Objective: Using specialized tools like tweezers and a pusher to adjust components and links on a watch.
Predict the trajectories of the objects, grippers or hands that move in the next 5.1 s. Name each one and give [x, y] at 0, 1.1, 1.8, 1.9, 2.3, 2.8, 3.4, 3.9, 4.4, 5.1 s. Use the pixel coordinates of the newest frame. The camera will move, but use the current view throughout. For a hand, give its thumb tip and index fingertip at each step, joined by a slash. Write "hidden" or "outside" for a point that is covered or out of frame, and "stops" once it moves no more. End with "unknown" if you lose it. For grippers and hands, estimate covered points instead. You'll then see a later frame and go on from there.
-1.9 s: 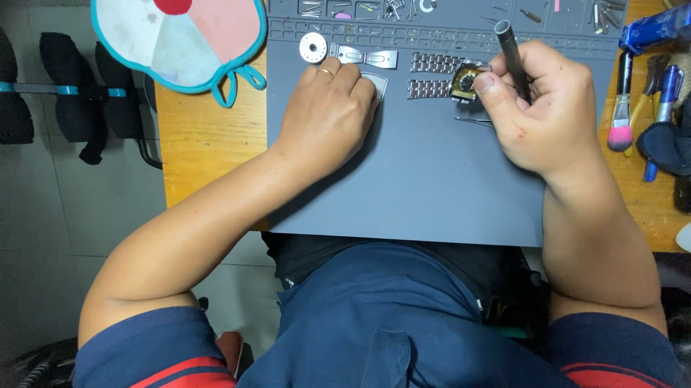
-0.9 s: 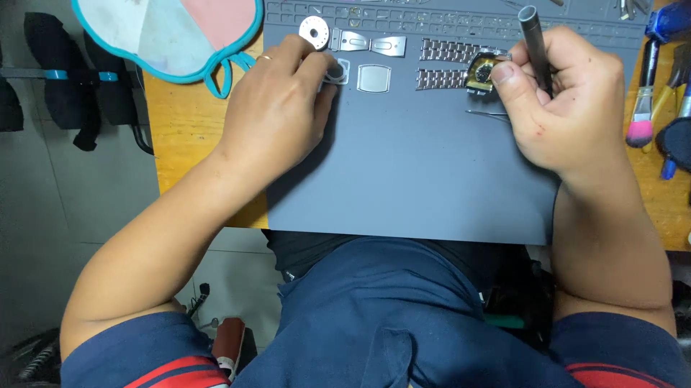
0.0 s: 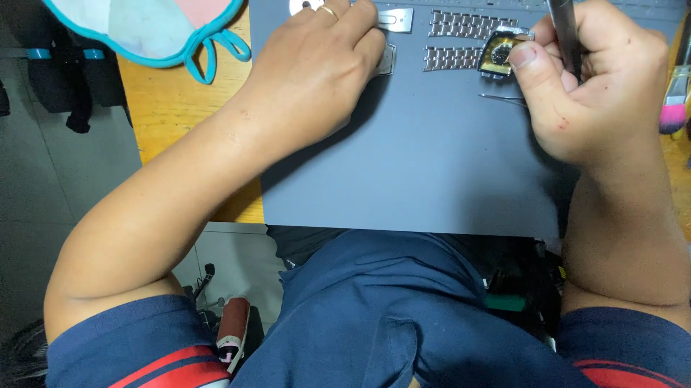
gray precision screwdriver: [567, 34] [559, 43] [596, 4] outside outside [689, 61] outside outside outside outside
silver watch case: [504, 54] [498, 60] [510, 56] [506, 52] [486, 45] [490, 50] stops
brass-backed watch dial with movement: [502, 53] [496, 59] [510, 56] [506, 52] [486, 45] [490, 50] stops
left hand: [363, 53]/[354, 61] [376, 66]/[356, 65] [509, 80]/[525, 37] [503, 76]/[518, 34] [486, 74]/[495, 23] [494, 94]/[507, 16] [493, 94]/[509, 9] [493, 93]/[503, 12] [491, 94]/[505, 6] [491, 91]/[507, 5]
right hand: [523, 49]/[535, 45] [517, 54]/[529, 56] [550, 22]/[542, 41] outside/[586, 19] outside/[648, 21] [627, 56]/[612, 28] [633, 38]/[603, 28] [635, 26]/[605, 26] [657, 8]/[603, 22] [648, 12]/[602, 23]

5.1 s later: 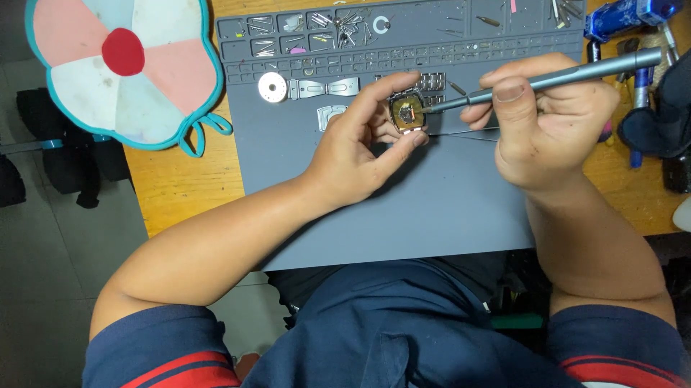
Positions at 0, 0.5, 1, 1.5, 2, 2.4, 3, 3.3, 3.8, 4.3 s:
gray precision screwdriver: [543, 82] [545, 83] [532, 108] [522, 129] [516, 130] [567, 121] [449, 129] [476, 106] [508, 70] [507, 72]
silver watch case: [407, 112] [406, 113] [400, 121] [396, 125] [393, 132] [395, 133] [399, 141] [399, 128] [398, 149] [398, 169]
brass-backed watch dial with movement: [407, 112] [406, 113] [400, 121] [396, 124] [393, 131] [395, 132] [403, 138] [428, 116] [448, 98] [445, 99]
left hand: [420, 139]/[414, 78] [420, 139]/[414, 80] [417, 136]/[420, 89] [417, 136]/[418, 111] [420, 142]/[404, 129] [420, 141]/[405, 130] [421, 146]/[412, 132] [426, 153]/[412, 102] [404, 186]/[417, 167] [416, 163]/[413, 145]
right hand: [502, 77]/[486, 82] [501, 81]/[485, 83] [485, 107]/[477, 97] [468, 126]/[468, 113] [462, 129]/[460, 115] [532, 110]/[505, 106] [422, 141]/[432, 141] [440, 120]/[442, 116] [458, 99]/[466, 93] [454, 101]/[462, 98]

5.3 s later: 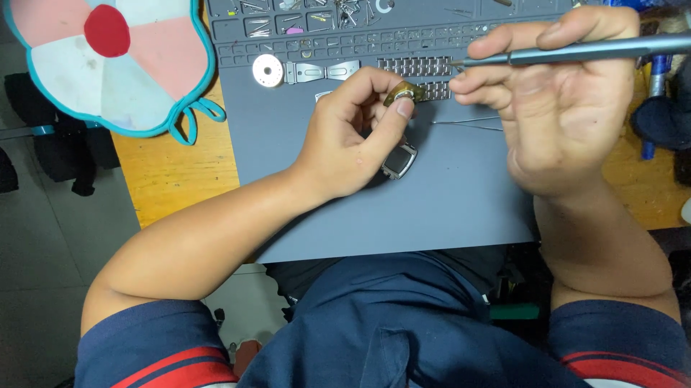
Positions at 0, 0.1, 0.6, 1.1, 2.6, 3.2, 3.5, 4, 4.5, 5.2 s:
gray precision screwdriver: [578, 53] [573, 66] [558, 105] [556, 110] [572, 105] [577, 83] [576, 90] [574, 96] [570, 83] [566, 96]
brass-backed watch dial with movement: [405, 94] [405, 93] [413, 97] [411, 100] [416, 112] [420, 116] [419, 111] stops
left hand: [407, 105]/[405, 103] [408, 105]/[405, 103] [409, 107]/[417, 97] [409, 109]/[420, 98] [413, 117]/[424, 110] [414, 120]/[427, 115] [416, 119]/[427, 109] [416, 117]/[428, 110] [416, 119]/[427, 115] [418, 121]/[425, 117]
right hand: [539, 60]/[551, 43] [510, 79]/[526, 54] [496, 114]/[511, 83] [490, 117]/[511, 86] [485, 104]/[506, 90] [492, 90]/[505, 82] [494, 93]/[509, 85] [494, 92]/[511, 84] [492, 90]/[508, 79] [499, 98]/[519, 77]

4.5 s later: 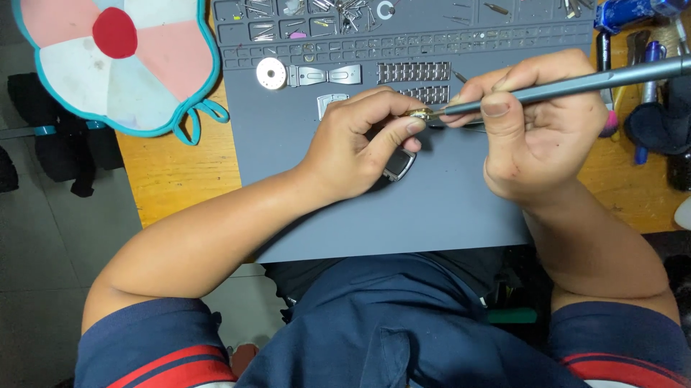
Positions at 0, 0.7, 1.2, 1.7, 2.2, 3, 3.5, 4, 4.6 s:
gray precision screwdriver: [564, 87] [560, 99] [560, 93] [560, 98] [550, 130] [529, 152] [504, 165] [468, 184] [453, 194]
brass-backed watch dial with movement: [421, 113] [420, 111] [422, 116] [425, 119] [420, 104] [417, 103] [412, 103] [407, 97] [402, 98]
left hand: [417, 121]/[427, 118] [419, 123]/[425, 119] [418, 125]/[424, 123] [420, 126]/[430, 125] [417, 120]/[429, 105] [410, 112]/[421, 107] [408, 109]/[416, 85] [401, 107]/[404, 86] [398, 109]/[401, 86]
right hand: [490, 93]/[505, 83] [496, 101]/[516, 81] [492, 91]/[509, 85] [493, 90]/[506, 92] [490, 123]/[519, 102] [458, 140]/[483, 121] [445, 149]/[457, 126] [421, 151]/[425, 134] [421, 156]/[419, 149]

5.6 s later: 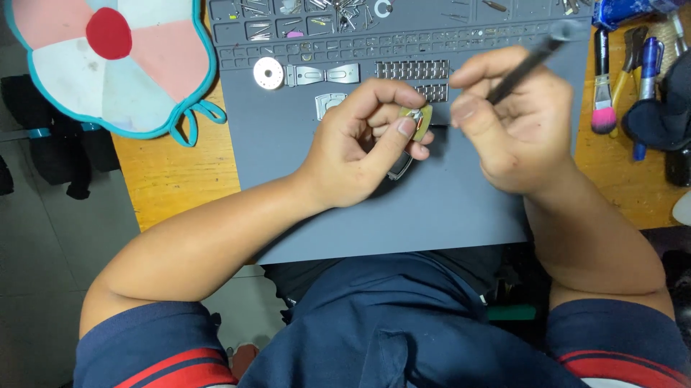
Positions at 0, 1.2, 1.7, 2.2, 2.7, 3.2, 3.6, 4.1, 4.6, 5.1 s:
gray precision screwdriver: [516, 78] [573, 39] [535, 49] [502, 58] [472, 66] [507, 104] [497, 111] [575, 71] [569, 86] [551, 137]
brass-backed watch dial with movement: [416, 120] [424, 150] [422, 134] [420, 118] [418, 102] [432, 95] [436, 107] [434, 104] [430, 109] [412, 81]
left hand: [410, 126]/[417, 105] [413, 150]/[423, 143] [412, 184]/[429, 181] [407, 175]/[426, 169] [403, 111]/[404, 78] [411, 111]/[393, 60] [419, 125]/[424, 90] [415, 117]/[439, 74] [413, 121]/[446, 84] [396, 93]/[422, 61]
right hand: [458, 98]/[456, 81] [500, 45]/[497, 41] unknown

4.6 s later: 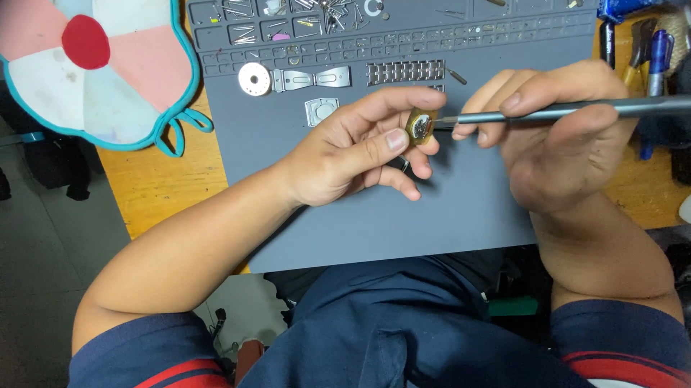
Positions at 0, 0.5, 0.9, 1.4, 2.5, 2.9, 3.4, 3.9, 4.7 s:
gray precision screwdriver: [567, 111] [547, 166] [544, 157] [544, 143] [541, 128] [547, 143] [541, 144] [508, 169] [529, 152]
brass-backed watch dial with movement: [420, 126] [401, 95] [400, 106] [397, 105] [394, 106] [395, 92] [400, 96] [395, 89] [395, 90]
left hand: [402, 141]/[437, 99] [383, 110]/[411, 73] [374, 111]/[418, 77] [372, 111]/[417, 69] [368, 115]/[412, 69] [376, 110]/[406, 57] [382, 114]/[408, 61] [377, 116]/[398, 56] [376, 114]/[398, 57]
right hand: [598, 118]/[518, 104] [485, 168]/[479, 133] [483, 155]/[471, 126] [482, 130]/[470, 117] [485, 124]/[471, 103] [498, 138]/[478, 114] [482, 144]/[469, 114] [450, 173]/[460, 124] [477, 147]/[467, 111]

